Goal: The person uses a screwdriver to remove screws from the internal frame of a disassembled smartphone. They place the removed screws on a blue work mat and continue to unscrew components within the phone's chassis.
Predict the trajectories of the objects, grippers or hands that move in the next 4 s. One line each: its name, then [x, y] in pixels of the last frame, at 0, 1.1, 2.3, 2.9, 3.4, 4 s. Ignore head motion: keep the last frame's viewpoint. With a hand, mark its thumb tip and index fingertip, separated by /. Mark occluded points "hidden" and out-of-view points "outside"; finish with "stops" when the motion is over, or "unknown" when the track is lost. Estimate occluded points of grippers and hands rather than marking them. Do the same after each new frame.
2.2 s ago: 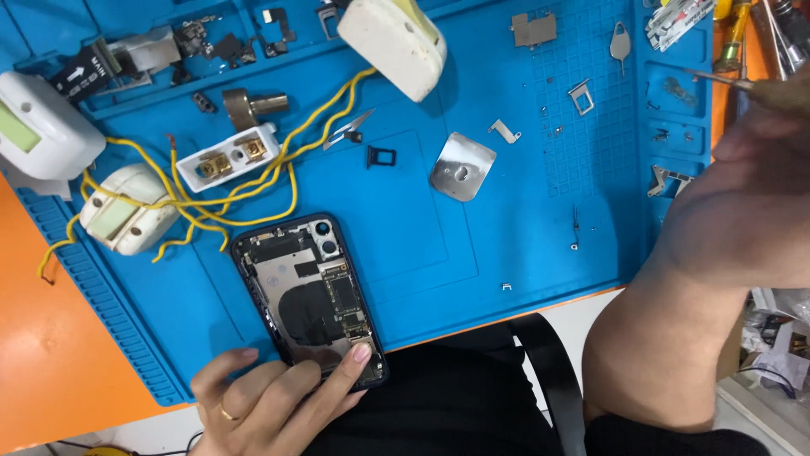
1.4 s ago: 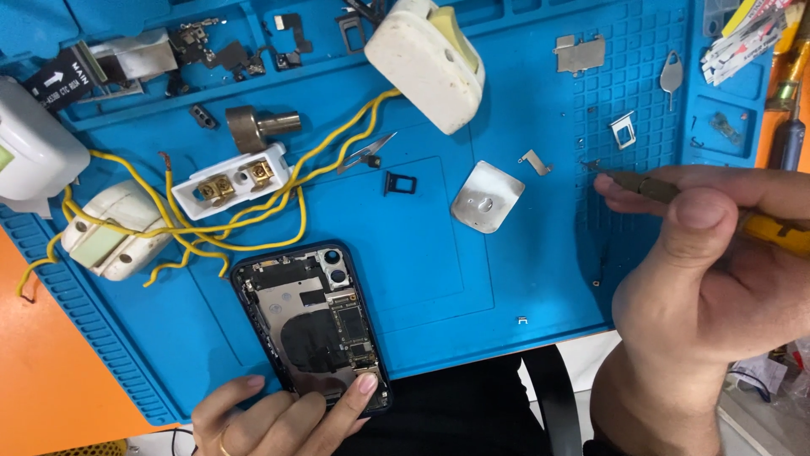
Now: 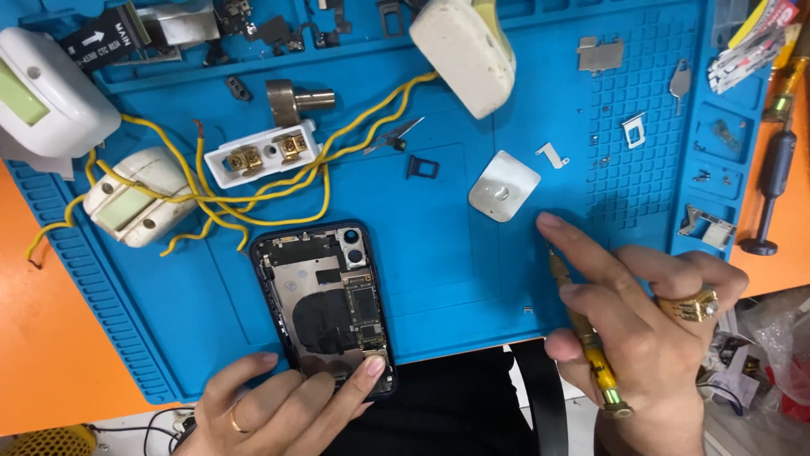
yellow precision screwdriver: [587, 332] [724, 223] [514, 392] [487, 395] [472, 402] [484, 373]
left hand: [366, 396]/[371, 365] [357, 388]/[363, 357] [381, 377]/[365, 335] [346, 363]/[341, 340] [343, 364]/[331, 342] [367, 390]/[333, 334]
right hand: [537, 349]/[570, 301] [695, 193]/[707, 175] [510, 393]/[463, 367] [500, 430]/[461, 389] [508, 435]/[453, 381] [483, 426]/[457, 359]

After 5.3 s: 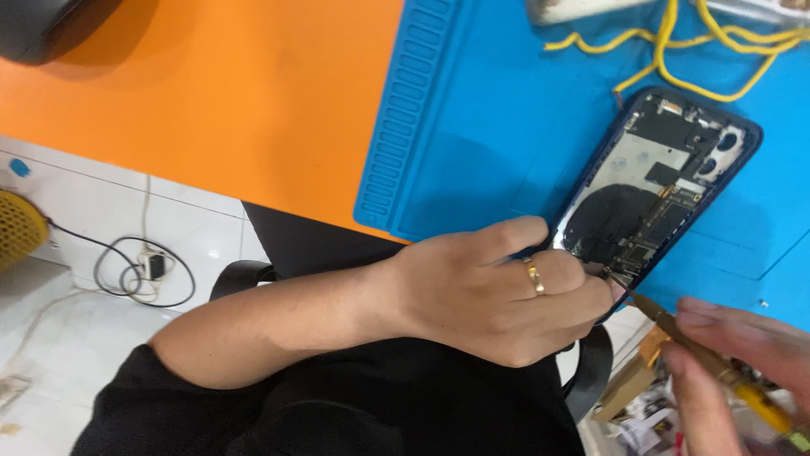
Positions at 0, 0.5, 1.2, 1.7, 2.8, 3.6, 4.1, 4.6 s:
yellow precision screwdriver: [721, 369] [712, 336] [707, 323] hidden outside outside outside [671, 449]
left hand: [611, 319]/[596, 286] [585, 288]/[546, 288] [606, 295]/[566, 284] [650, 314]/[671, 292] [587, 371]/[614, 336] [602, 373]/[629, 343] [589, 378]/[614, 342] [636, 399]/[656, 338]
right hand: [668, 352]/[684, 317] [664, 367]/[709, 317] [682, 354]/[722, 319] unknown

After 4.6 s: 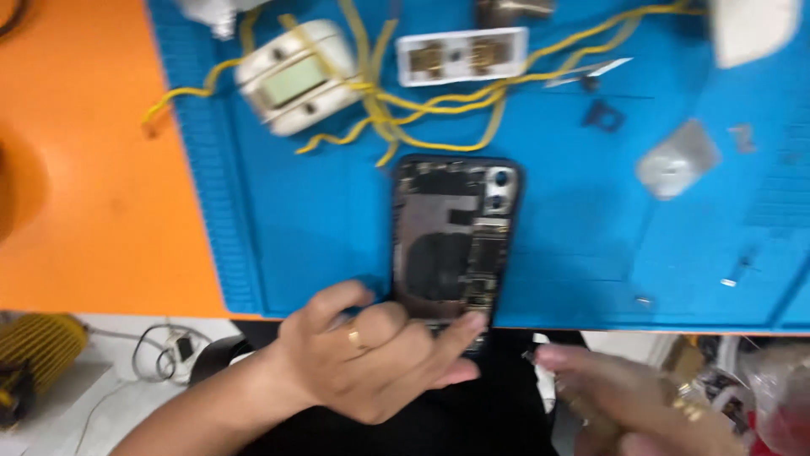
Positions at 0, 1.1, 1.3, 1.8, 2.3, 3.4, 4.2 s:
yellow precision screwdriver: [595, 418] [538, 415] [542, 415] [562, 407] [571, 407] [577, 388] [602, 344]
left hand: [478, 373]/[482, 314] [472, 344]/[469, 304] [473, 337]/[467, 305] [474, 331]/[470, 303] [473, 326]/[468, 303] [444, 359]/[451, 310] [455, 360]/[438, 322]
right hand: [617, 418]/[552, 351] [535, 409]/[501, 344] [535, 411]/[505, 344] [564, 395]/[517, 349] [572, 385]/[522, 345] [565, 410]/[564, 346] [584, 383]/[597, 327]

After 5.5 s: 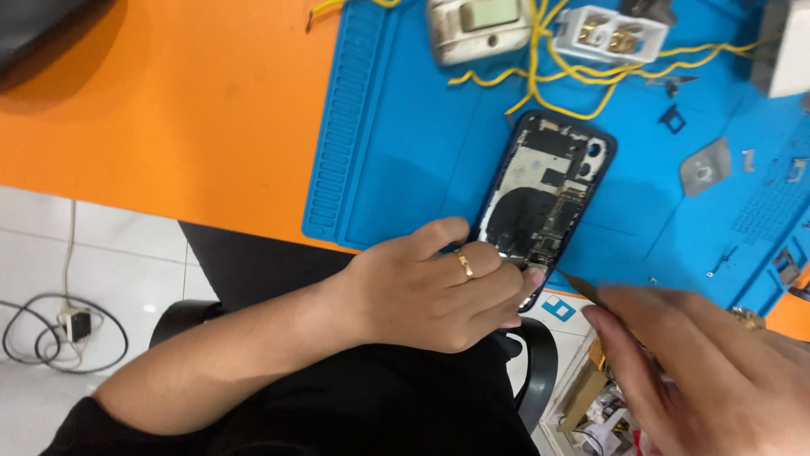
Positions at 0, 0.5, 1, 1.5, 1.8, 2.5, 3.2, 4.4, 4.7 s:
yellow precision screwdriver: [601, 301] [667, 311] [795, 349] outside outside [804, 210] [666, 317] [537, 368] [745, 429]
left hand: [530, 316]/[538, 268] [518, 287]/[525, 244] [527, 274]/[537, 240] [509, 323]/[513, 245] [484, 304]/[477, 235] [507, 317]/[503, 241] [494, 310]/[483, 233] [466, 312]/[453, 238] [468, 322]/[456, 253]
right hand: [589, 332]/[597, 295] [662, 338]/[670, 303] outside outside outside [805, 218]/outside [661, 294]/[632, 269] [517, 316]/[530, 298] [725, 397]/[674, 359]

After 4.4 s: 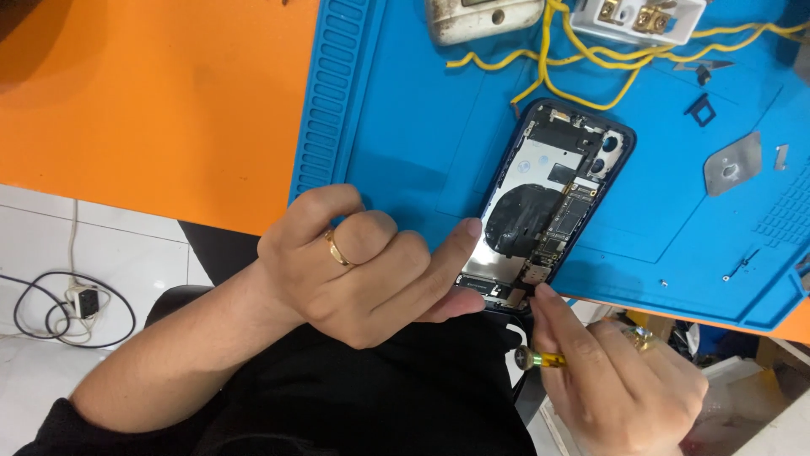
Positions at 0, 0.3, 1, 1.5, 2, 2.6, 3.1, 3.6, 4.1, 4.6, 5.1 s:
yellow precision screwdriver: [551, 360] [773, 431] [636, 377] [644, 378] [641, 376] [643, 379] [653, 383] [644, 380] [653, 379] [675, 387] [727, 368]
left hand: [483, 303]/[471, 224] [485, 314]/[473, 240] [521, 349]/[545, 297] [523, 346]/[536, 306] [534, 335]/[541, 299] [537, 329]/[548, 284] [539, 326]/[544, 295] [536, 309]/[550, 292] [541, 317]/[553, 292] [545, 318]/[555, 289] [544, 313]/[564, 296]
right hand: [532, 305]/[547, 287] [754, 398]/[697, 355] [608, 367]/[588, 339] [622, 368]/[613, 339] [615, 348]/[615, 333] [610, 355]/[608, 332] [630, 356]/[617, 336] [610, 350]/[602, 333] [625, 356]/[617, 333] [656, 359]/[644, 343] [729, 340]/[667, 329]

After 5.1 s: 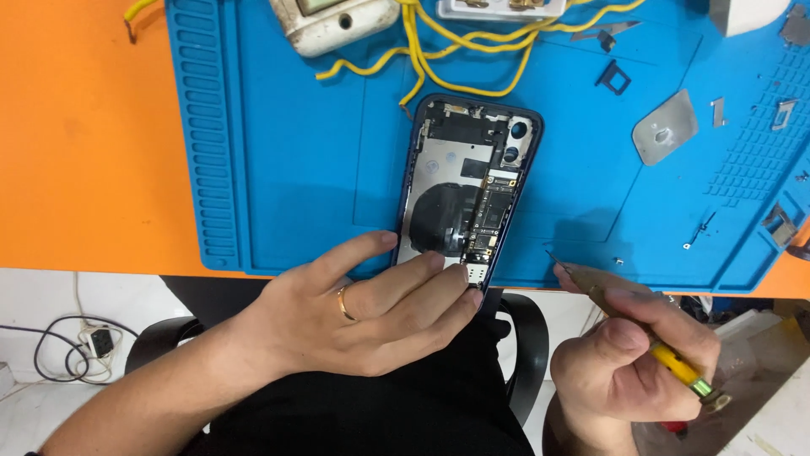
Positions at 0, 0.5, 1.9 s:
yellow precision screwdriver: [648, 342] [652, 336] [589, 372]
right hand: [638, 316]/[599, 307] [634, 310]/[607, 295] [552, 336]/[558, 324]

